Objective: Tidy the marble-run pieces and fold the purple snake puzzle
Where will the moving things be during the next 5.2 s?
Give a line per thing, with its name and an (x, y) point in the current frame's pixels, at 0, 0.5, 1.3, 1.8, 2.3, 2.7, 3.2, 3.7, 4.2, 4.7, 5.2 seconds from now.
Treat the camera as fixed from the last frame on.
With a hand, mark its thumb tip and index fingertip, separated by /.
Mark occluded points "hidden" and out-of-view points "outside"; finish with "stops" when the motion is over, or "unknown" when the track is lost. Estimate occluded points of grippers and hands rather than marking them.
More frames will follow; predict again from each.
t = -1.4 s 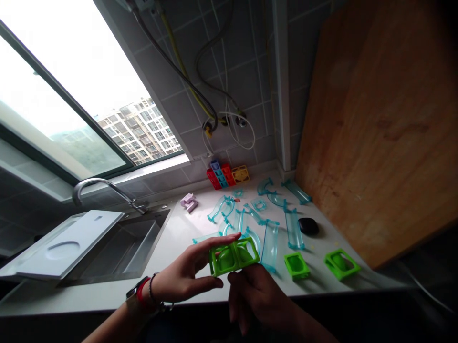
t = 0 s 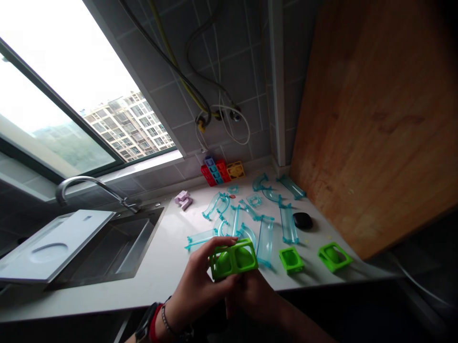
green marble-run cube: (223, 263) (266, 231) (355, 217) (247, 194) (219, 207) (218, 210) (213, 212) (216, 209) (218, 208) (215, 208) (210, 214)
green marble-run cube: (245, 256) (292, 243) (397, 247) (264, 203) (228, 210) (228, 211) (221, 216) (225, 213) (229, 215) (231, 218) (228, 224)
green marble-run cube: (291, 260) (291, 260) (268, 247) (190, 216) (182, 210) (195, 216) (206, 216) (205, 218) (200, 218) (196, 220) (193, 227)
left hand: (235, 277)/(236, 247) (230, 254)/(237, 236) (270, 258)/(263, 235) (204, 225)/(191, 208) (194, 218)/(181, 204) (202, 225)/(195, 213) (212, 227)/(211, 215) (207, 233)/(207, 222) (208, 230)/(192, 214) (190, 224)/(200, 219) (196, 221)/(196, 222)
right hand: (218, 281)/(229, 309) (251, 245)/(251, 271) (341, 226)/(327, 242) (247, 206)/(245, 212) (222, 209)/(222, 216) (222, 212)/(220, 213) (215, 221)/(218, 230) (213, 225)/(214, 228) (206, 235)/(209, 236) (208, 234)/(211, 243) (208, 243)/(209, 253)

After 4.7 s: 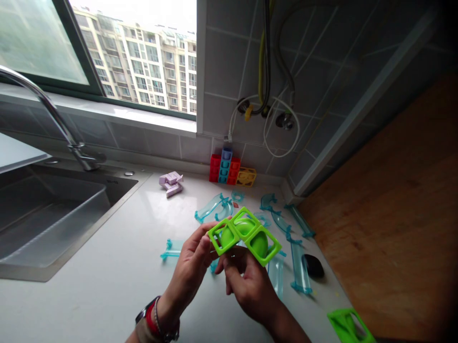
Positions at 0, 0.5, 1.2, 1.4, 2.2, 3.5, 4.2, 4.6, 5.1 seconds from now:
green marble-run cube: (245, 224) (231, 227) (233, 231) (226, 231) (223, 239) (202, 227) (205, 235) (212, 239) (212, 239)
green marble-run cube: (263, 246) (252, 250) (250, 250) (246, 247) (243, 248) (223, 224) (227, 226) (234, 233) (234, 233)
green marble-run cube: (223, 236) (210, 242) (216, 247) (214, 252) (211, 259) (204, 252) (214, 261) (220, 267) (220, 268)
left hand: (210, 238)/(219, 231) (213, 233)/(207, 231) (222, 239)/(218, 226) (218, 238)/(214, 227) (229, 254)/(228, 234) (200, 226)/(216, 230) (219, 240)/(218, 220) (229, 249)/(225, 229) (228, 247)/(228, 231)
right hand: (222, 257)/(220, 271) (216, 269)/(213, 285) (219, 263)/(211, 253) (220, 267)/(211, 261) (219, 282)/(216, 281) (214, 270)/(211, 240) (244, 243)/(255, 221) (242, 244)/(243, 231) (241, 243)/(242, 232)

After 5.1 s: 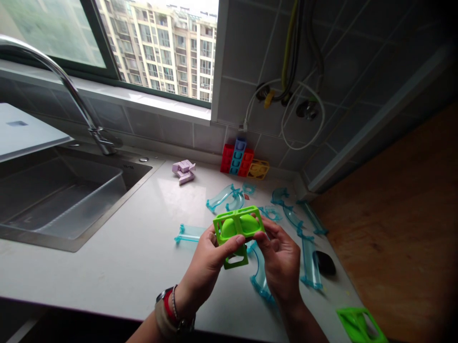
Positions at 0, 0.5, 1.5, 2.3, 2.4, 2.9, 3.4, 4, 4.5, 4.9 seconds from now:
green marble-run cube: (227, 227) (226, 226) (230, 230) (197, 227) (193, 229) (187, 247) (197, 251) (198, 252) (222, 267) (227, 274)
green marble-run cube: (249, 222) (249, 221) (252, 223) (219, 213) (216, 213) (212, 229) (221, 234) (223, 234) (248, 252) (254, 263)
green marble-run cube: (235, 254) (234, 252) (242, 257) (218, 249) (215, 252) (214, 275) (223, 281) (224, 280) (241, 308) (246, 327)
green marble-run cube: (361, 325) (361, 325) (361, 325) (361, 325) (361, 325) (365, 331) (359, 322) (360, 320) (355, 319) outside
left hand: (244, 235)/(242, 220) (241, 233)/(239, 216) (245, 243)/(240, 222) (216, 239)/(210, 212) (213, 243)/(209, 213) (211, 267)/(208, 226) (219, 274)/(215, 228) (220, 273)/(218, 230) (240, 288)/(236, 243) (244, 301)/(244, 250)
right hand: (257, 232)/(257, 222) (256, 232)/(257, 223) (262, 232)/(262, 220) outside/(346, 325) outside/(367, 327) (371, 334)/(370, 309) (374, 329)/(373, 312) (376, 327)/(376, 326) outside outside

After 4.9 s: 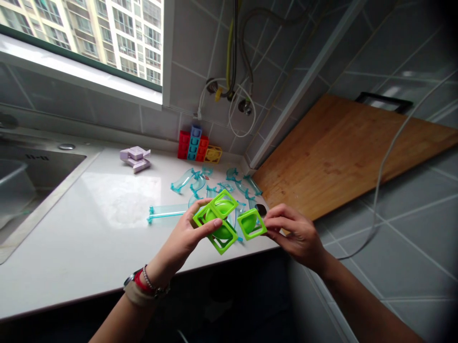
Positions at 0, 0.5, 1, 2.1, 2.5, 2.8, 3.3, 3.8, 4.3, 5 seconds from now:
green marble-run cube: (208, 216) (207, 222) (198, 226) outside (88, 123) (113, 134) (125, 135) (134, 140) (139, 143) (144, 144)
green marble-run cube: (223, 205) (224, 208) (219, 215) (5, 84) (105, 121) (126, 132) (135, 134) (144, 139) (149, 142) (152, 143)
green marble-run cube: (223, 236) (222, 241) (210, 250) outside (97, 139) (119, 146) (129, 146) (137, 149) (142, 150) (145, 152)
green marble-run cube: (251, 224) (240, 225) (235, 239) (153, 151) (153, 146) (152, 148) (153, 147) (156, 149) (158, 150) (160, 152)
left hand: (221, 221)/(215, 203) (224, 225)/(216, 206) (221, 232)/(211, 204) (170, 200)/(175, 202) (165, 199)/(173, 205) (162, 200)/(171, 205) (173, 203)/(178, 208) stops
right hand: (266, 232)/(263, 230) (254, 229)/(250, 226) (248, 244)/(241, 248) (164, 119)/(177, 131) (154, 130)/(168, 132) (154, 134)/(159, 135) (157, 131)/(161, 132) (162, 140)/(164, 137) (170, 147)/(169, 142) (173, 147)/(172, 142)

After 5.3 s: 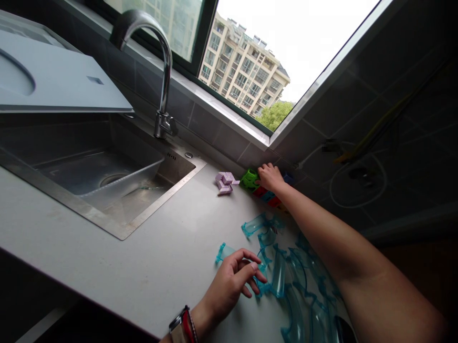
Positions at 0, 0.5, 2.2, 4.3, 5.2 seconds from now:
purple snake puzzle: (226, 183) (226, 183) (226, 183) (223, 182) outside
left hand: (260, 263)/(259, 265) (259, 263)/(259, 265) (263, 264)/(262, 266) (239, 196)/(235, 173) unknown
right hand: (256, 179)/(257, 173) (252, 178)/(252, 173) (289, 214)/(291, 210) (237, 338)/outside unknown

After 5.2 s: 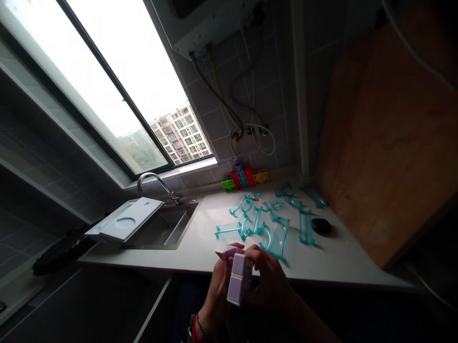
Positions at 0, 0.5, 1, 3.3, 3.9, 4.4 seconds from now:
purple snake puzzle: (238, 272) (254, 266) (239, 261) (222, 222) (204, 227) (195, 225)
left hand: (227, 256)/(242, 250) (256, 281)/(255, 249) (224, 255)/(241, 244) (225, 212)/(233, 224) (208, 211)/(223, 218) (187, 217)/(206, 206)
right hand: (233, 292)/(240, 264) (260, 257)/(249, 260) (246, 255)/(246, 261) unknown

